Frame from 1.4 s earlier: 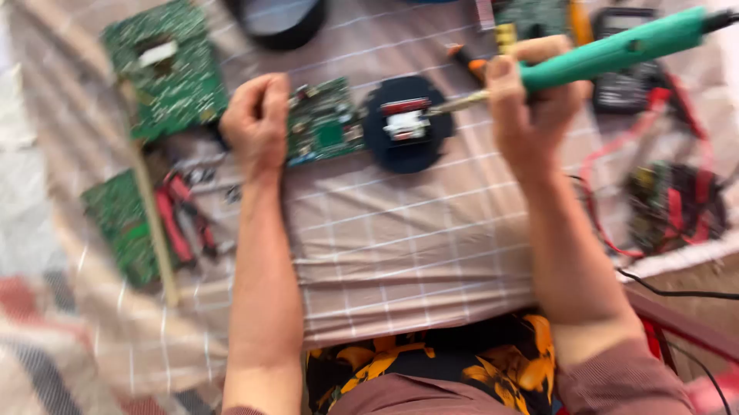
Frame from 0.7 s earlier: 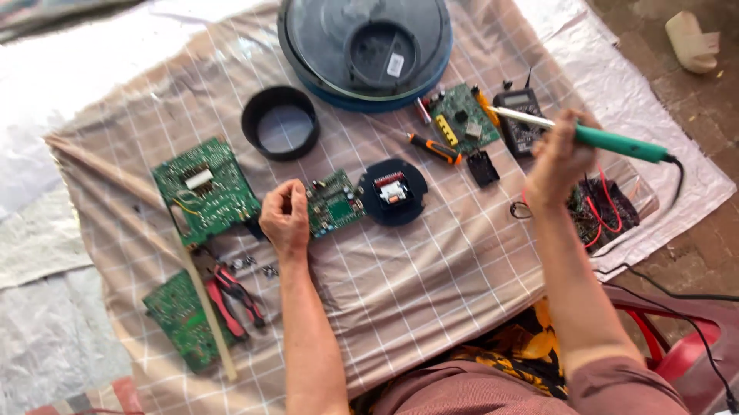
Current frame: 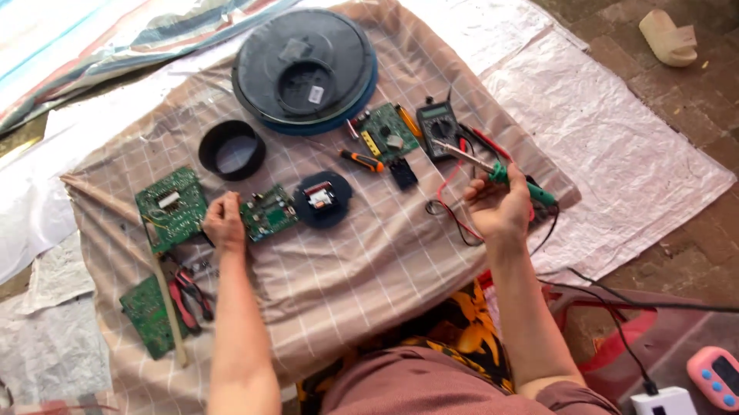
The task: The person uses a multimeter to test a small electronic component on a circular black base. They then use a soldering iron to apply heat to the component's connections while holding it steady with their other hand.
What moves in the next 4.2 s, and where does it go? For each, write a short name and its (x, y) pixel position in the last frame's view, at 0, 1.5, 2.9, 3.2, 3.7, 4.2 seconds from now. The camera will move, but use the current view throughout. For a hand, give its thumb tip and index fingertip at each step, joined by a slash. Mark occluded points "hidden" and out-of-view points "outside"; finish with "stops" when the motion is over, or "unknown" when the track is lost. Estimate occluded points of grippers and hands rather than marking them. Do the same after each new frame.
green soldering iron: (503, 174) (362, 267) (465, 103) stops
black multimeter probe: (477, 142) (477, 142) (485, 141) (483, 142) (490, 147) (354, 260)
red multimeter probe: (492, 144) (492, 144) hidden hidden (485, 143) (434, 270)
left hand: (230, 192)/(234, 194) (324, 256)/(336, 247) (343, 265)/(343, 259) (343, 265)/(343, 260) (341, 267)/(341, 261) (346, 270)/(344, 252)
right hand: (512, 163)/(491, 173) (364, 271)/(352, 246) (485, 146)/(485, 135) (483, 146)/(484, 139) (483, 148)/(481, 143) (355, 264)/(348, 253)

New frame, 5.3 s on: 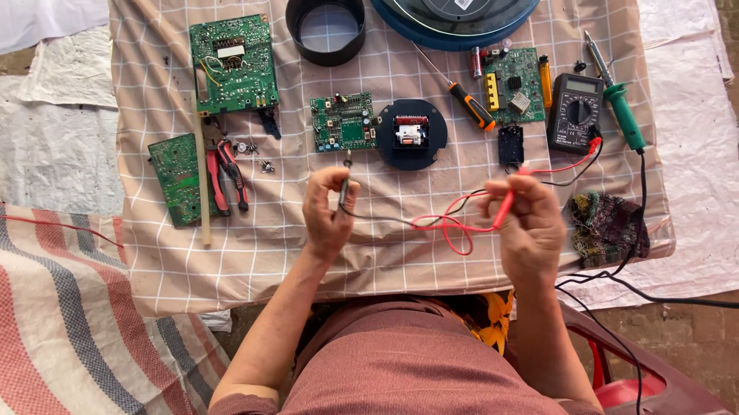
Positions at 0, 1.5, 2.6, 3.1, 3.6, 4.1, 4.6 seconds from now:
black multimeter probe: (344, 184) (367, 150) (372, 148) stops
red multimeter probe: (508, 202) (465, 139) (457, 138) (456, 138) (456, 137) (456, 137) (461, 135)
left hand: (356, 185)/(349, 175) (359, 153)/(366, 146) stops
right hand: (493, 207)/(513, 181) (473, 128)/(466, 137) (455, 129)/(452, 134) (456, 130)/(452, 135) (456, 129)/(452, 135) (456, 129)/(453, 134) (467, 128)/(460, 130)

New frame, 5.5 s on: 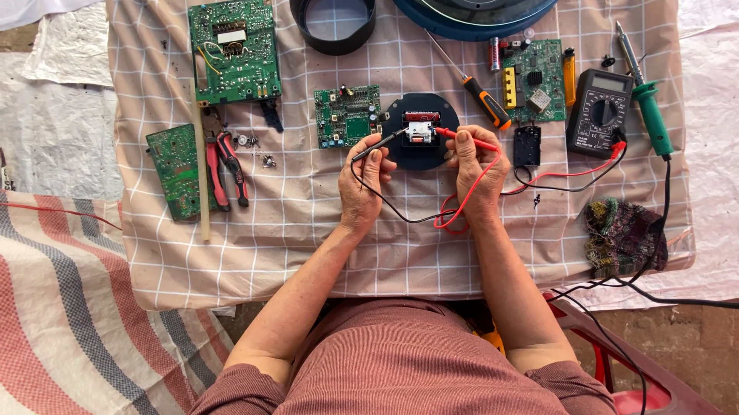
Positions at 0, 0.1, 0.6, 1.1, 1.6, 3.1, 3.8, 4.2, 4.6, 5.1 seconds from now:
right hand: (460, 131)/(460, 131) (460, 131)/(460, 131) (459, 131)/(460, 131) (478, 128)/(469, 135) (473, 128)/(466, 134) (484, 129)/(473, 136) (473, 129)/(466, 138) (470, 128)/(465, 137) (477, 129)/(469, 136) (470, 129)/(465, 136)

